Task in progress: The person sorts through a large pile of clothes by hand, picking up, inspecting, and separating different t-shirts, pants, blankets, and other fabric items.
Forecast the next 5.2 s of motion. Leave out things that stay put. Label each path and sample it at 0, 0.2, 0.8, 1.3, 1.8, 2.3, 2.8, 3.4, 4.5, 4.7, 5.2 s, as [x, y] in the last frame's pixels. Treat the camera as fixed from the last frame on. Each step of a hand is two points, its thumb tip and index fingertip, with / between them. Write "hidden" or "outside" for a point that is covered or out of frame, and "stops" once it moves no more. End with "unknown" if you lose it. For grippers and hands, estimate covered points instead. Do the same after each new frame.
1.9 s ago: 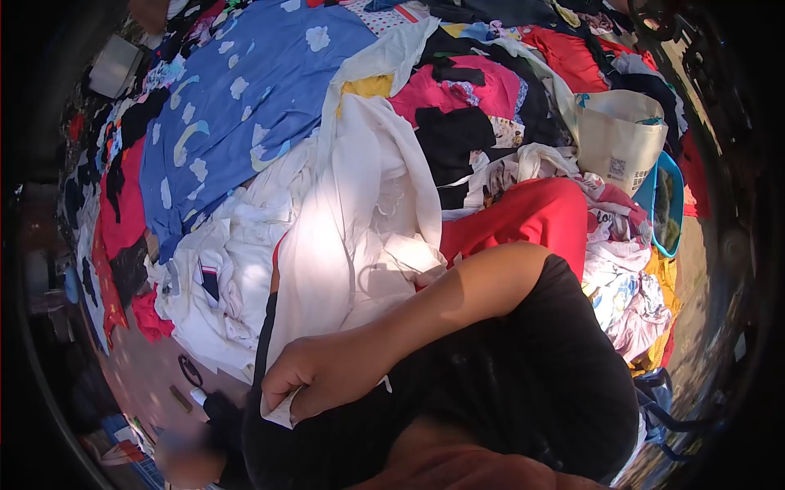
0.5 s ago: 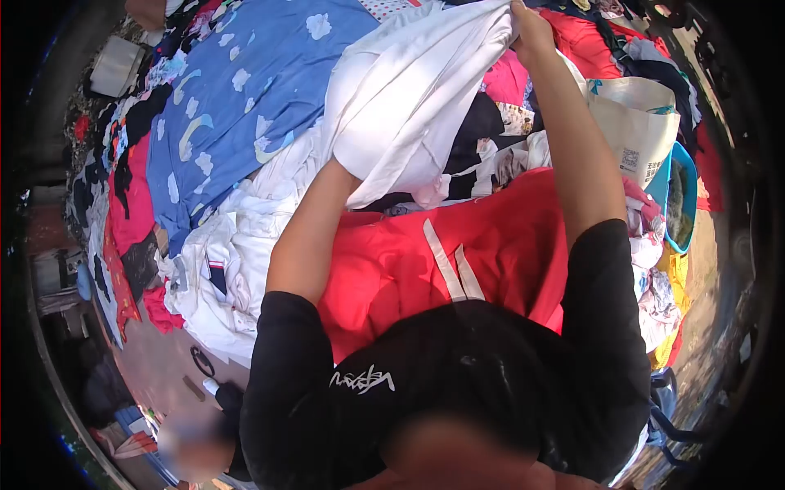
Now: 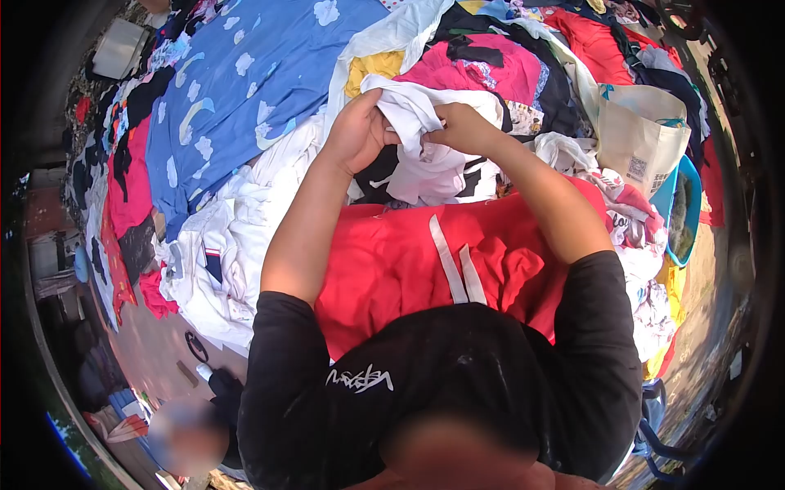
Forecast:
white lace-trimmed garment: [429, 135] [409, 134] [449, 96] [421, 129] [384, 113] [382, 149] [431, 191] hidden hidden hidden hidden
black pants: [503, 116] [503, 116] [503, 116] [503, 116] [503, 116] [503, 116] [503, 116] [419, 139] [340, 42] [285, 73] [456, 62]
left hand: [376, 89]/[403, 87] [350, 84]/[361, 81] [450, 165]/[445, 134] [400, 126]/[401, 122] [328, 83]/[358, 59] [348, 95]/[351, 81] [352, 107]/[339, 96] [355, 112]/[339, 100] [369, 111]/[346, 86] [399, 122]/[369, 80] [469, 148]/[462, 141]
right hand: [427, 135]/[430, 121] [436, 118]/[432, 117] [482, 44]/[447, 46] [485, 64]/[491, 79] [434, 98]/[430, 68] [425, 173]/[431, 168] [442, 133]/[447, 130] [436, 100]/[438, 100] unknown

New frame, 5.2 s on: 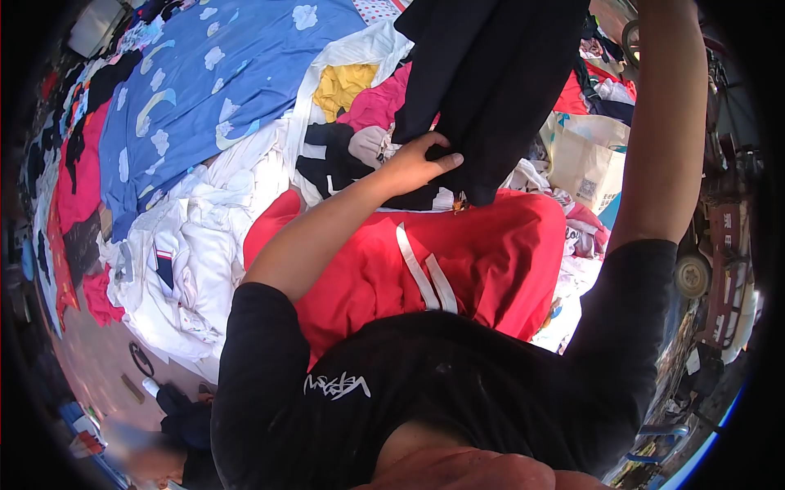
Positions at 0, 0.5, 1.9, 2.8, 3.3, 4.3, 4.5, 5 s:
black pants: [491, 86] [492, 85] [453, 122] [416, 143] [421, 155] [440, 114] [424, 125] [407, 144]
left hand: [456, 161]/[446, 154] [417, 110]/[419, 120] [430, 147]/[422, 124] [389, 129]/[390, 128] [390, 139]/[396, 139] [341, 100]/[344, 109] [352, 101]/[357, 107] [399, 122]/[399, 126]

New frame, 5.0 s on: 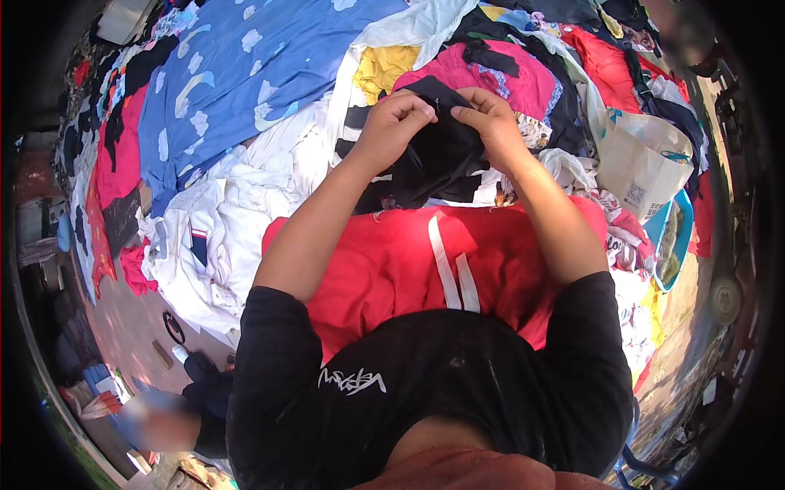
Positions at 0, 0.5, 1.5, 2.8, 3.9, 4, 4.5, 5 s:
black pants: [435, 141] [500, 109] [434, 109] hidden hidden hidden hidden hidden
pink floral garment: [531, 131] [531, 131] [531, 131] [531, 131] [452, 117] [442, 107] [422, 114] [429, 127]
left hand: [429, 115]/[430, 119] [395, 124]/[395, 117] [331, 68]/[323, 61] [311, 85]/[307, 75] [400, 108]/[390, 95] [412, 107]/[389, 84] [371, 84]/[362, 70] [338, 60]/[338, 59]
right hand: [455, 112]/[447, 100] [570, 88]/[546, 55] [555, 74]/[538, 61] outside [478, 80]/[476, 78] [489, 62]/[484, 57] [502, 40]/[504, 37] [487, 21]/[496, 20]

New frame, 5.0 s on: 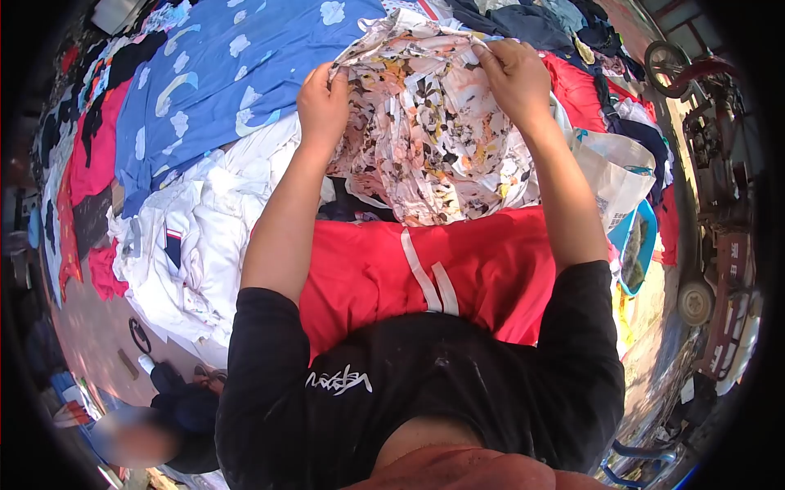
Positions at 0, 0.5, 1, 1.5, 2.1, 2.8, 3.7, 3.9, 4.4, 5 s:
pink floral garment: [429, 129] [437, 118] [413, 169] [413, 180] [413, 146] [413, 160] [407, 97] [409, 125] [412, 141] [408, 134]
left hand: [344, 67]/[342, 67] [390, 107]/[387, 109] [401, 125]/[405, 115] [420, 158]/[422, 139] [299, 115]/[302, 113] [318, 142]/[319, 140] [284, 79]/[283, 85] [289, 67]/[287, 82] [307, 62]/[301, 80] [461, 187]/[462, 168]
right hand: [479, 47]/[485, 46] [506, 57]/[501, 61] [439, 133]/[442, 108] [425, 142]/[432, 111] [521, 92]/[519, 89] [518, 140]/[507, 139] [526, 77]/[524, 79] [530, 69]/[527, 77] [523, 68]/[516, 82] [449, 143]/[443, 142]

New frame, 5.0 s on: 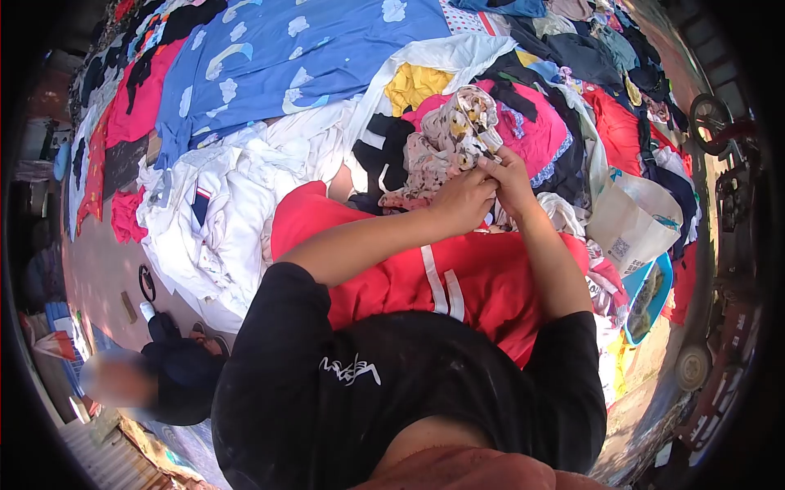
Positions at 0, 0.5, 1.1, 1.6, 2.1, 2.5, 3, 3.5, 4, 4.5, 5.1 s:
pink floral garment: [448, 141] [440, 170] hidden hidden hidden hidden hidden hidden hidden hidden hidden
black garment with white trim: [372, 196] [372, 196] [372, 196] [399, 177] [507, 75] [461, 164] [484, 133] [442, 137] [443, 158] [440, 199] hidden
left hand: [489, 200]/[493, 183] [460, 257]/[470, 240] [445, 256]/[451, 246] [443, 254]/[445, 248] [456, 192]/[453, 178] [470, 158]/[465, 152] [461, 142]/[454, 150] [394, 88]/[409, 87] [405, 104]/[442, 109] [407, 102]/[414, 101] [440, 103]/[437, 99]
right hand: [485, 156]/[480, 154] [465, 165]/[462, 157] [496, 134]/[496, 137] [428, 212]/[432, 207] [520, 95]/[518, 95] [505, 132]/[502, 132] [504, 125]/[503, 138] [517, 124]/[517, 122] [428, 199]/[457, 141] [434, 199]/[436, 191] [620, 134]/[618, 131]

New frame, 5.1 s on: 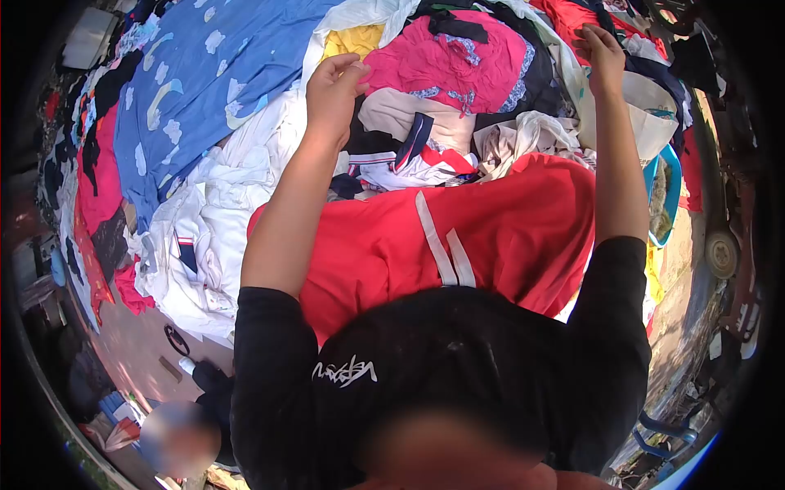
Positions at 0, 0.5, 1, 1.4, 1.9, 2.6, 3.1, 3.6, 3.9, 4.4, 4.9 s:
white polo shirt with red and navy trim: [415, 165] [389, 167] [401, 107] [408, 74] [442, 111] [376, 79] [341, 76] [348, 79] [333, 89] [413, 83] [457, 79]
left hand: [361, 62]/[358, 57] [339, 65]/[344, 61] [369, 82]/[360, 68] [382, 93]/[375, 65] [425, 106]/[428, 89] [296, 43]/[354, 5] [295, 56]/[304, 12] [359, 84]/[340, 25] [318, 62]/[285, 39] outside [440, 251]/[458, 220]
right hand: [586, 29]/[582, 26] [400, 163]/[394, 156] [396, 52]/[395, 44] [441, 83]/[434, 67] [478, 48]/[468, 37] [390, 155]/[397, 120] [414, 94]/[408, 81] [394, 116]/[385, 93] [419, 93]/[421, 87] [543, 5]/[542, 7] [488, 131]/[490, 132]

